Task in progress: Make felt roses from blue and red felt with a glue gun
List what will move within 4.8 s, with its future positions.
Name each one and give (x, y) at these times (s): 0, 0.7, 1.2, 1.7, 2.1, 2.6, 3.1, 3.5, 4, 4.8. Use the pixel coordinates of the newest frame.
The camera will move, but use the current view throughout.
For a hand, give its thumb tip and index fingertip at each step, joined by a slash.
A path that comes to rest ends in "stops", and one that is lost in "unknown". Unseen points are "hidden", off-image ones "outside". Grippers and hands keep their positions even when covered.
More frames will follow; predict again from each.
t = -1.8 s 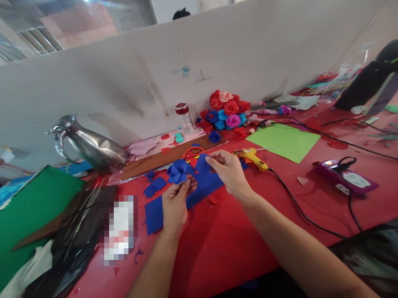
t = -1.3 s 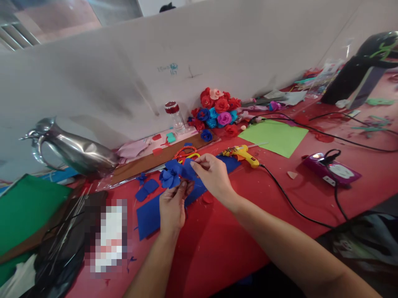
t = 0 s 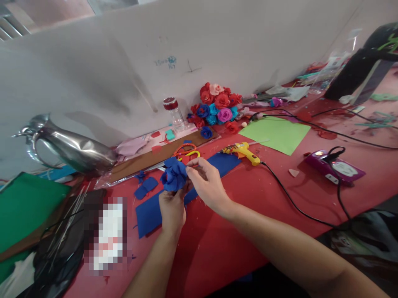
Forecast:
left hand: (192, 181)/(190, 180) (185, 182)/(184, 178) (183, 184)/(179, 175) unknown
right hand: (187, 171)/(188, 171) (178, 181)/(180, 182) (183, 185)/(183, 187) (181, 185)/(182, 183) (184, 177)/(182, 176) (188, 170)/(190, 167) (195, 175)/(177, 180) (186, 176)/(179, 178) (185, 179)/(180, 183) (188, 172)/(182, 166)

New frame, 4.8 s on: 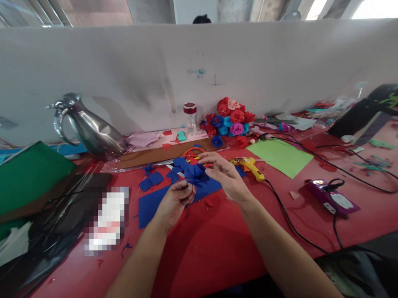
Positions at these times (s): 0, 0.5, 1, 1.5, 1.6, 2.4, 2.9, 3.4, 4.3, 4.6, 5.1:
blue felt rose with red center: (195, 172) (192, 173) (191, 174) (190, 175) (189, 175) (187, 176) (186, 177) (181, 171) (187, 176) stops
left hand: (194, 188)/(190, 194) (195, 185)/(191, 190) (187, 183)/(191, 180) (189, 182)/(192, 181) (189, 181)/(192, 180) (192, 186)/(195, 180) (190, 187)/(190, 176) (188, 180)/(183, 177) (192, 186)/(191, 179) (181, 184)/(176, 166) (177, 178)/(174, 168)
right hand: (206, 172)/(200, 166) (200, 174)/(201, 171) (200, 172)/(202, 170) (198, 174)/(199, 173) (198, 174)/(198, 174) (197, 175)/(197, 175) (195, 176)/(196, 176) (195, 177)/(192, 176) (193, 178)/(188, 183) (195, 178)/(190, 181) (197, 180)/(195, 186)

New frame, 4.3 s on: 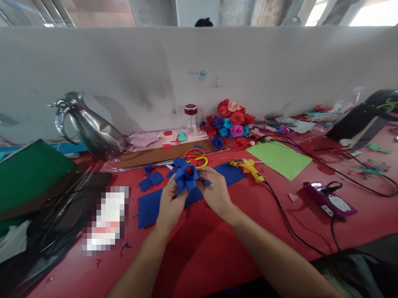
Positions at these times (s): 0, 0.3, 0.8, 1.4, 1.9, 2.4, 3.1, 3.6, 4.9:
blue felt rose with red center: (187, 176) (188, 174) (186, 176) (187, 177) (188, 174) (185, 173) (183, 174) (187, 177) (196, 184)
left hand: (192, 187)/(191, 180) (182, 184)/(177, 166) (178, 178)/(174, 168) (176, 178)/(173, 169) (192, 183)/(192, 180) (190, 182)/(188, 182) (188, 181)/(185, 184) (188, 182)/(185, 184) (196, 186)/(195, 187)
right hand: (193, 179)/(189, 183) (195, 178)/(190, 182) (197, 180)/(195, 186) (198, 183)/(195, 186) (194, 181)/(194, 184) (196, 181)/(194, 183) (200, 171)/(198, 180) (201, 173)/(202, 178) (197, 170)/(200, 177)

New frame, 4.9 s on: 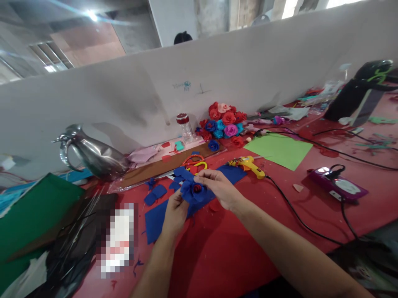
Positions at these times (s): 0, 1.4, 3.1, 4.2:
blue felt rose with red center: (195, 191) (183, 178) (177, 186) (178, 185)
left hand: (196, 194)/(196, 194) (192, 188)/(191, 186) (180, 191)/(180, 198) (186, 188)/(185, 196)
right hand: (192, 179)/(198, 184) (192, 184)/(192, 189) (181, 198)/(189, 205) (184, 196)/(189, 200)

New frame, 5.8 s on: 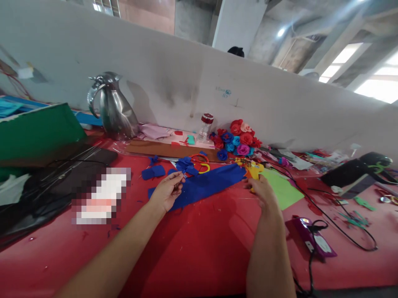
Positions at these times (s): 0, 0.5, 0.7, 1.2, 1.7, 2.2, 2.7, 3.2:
yellow hot glue gun: (254, 169) (286, 173) (260, 166) (213, 170) stops
right hand: (249, 180)/(248, 177) (268, 172)/(273, 171) (253, 166)/(253, 167) (208, 179)/(209, 175) (207, 180)/(208, 173) (209, 179)/(210, 174) stops

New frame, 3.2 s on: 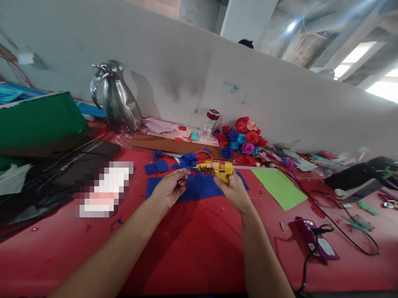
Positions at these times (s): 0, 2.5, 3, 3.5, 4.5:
blue felt rose with red center: (188, 161) hidden (202, 172) (200, 171) (197, 168)
yellow hot glue gun: (221, 170) (270, 184) stops
right hand: (215, 178)/(215, 174) (236, 168)/(235, 171) (209, 175)/(211, 180) (216, 173)/(214, 179) (205, 181)/(200, 180)

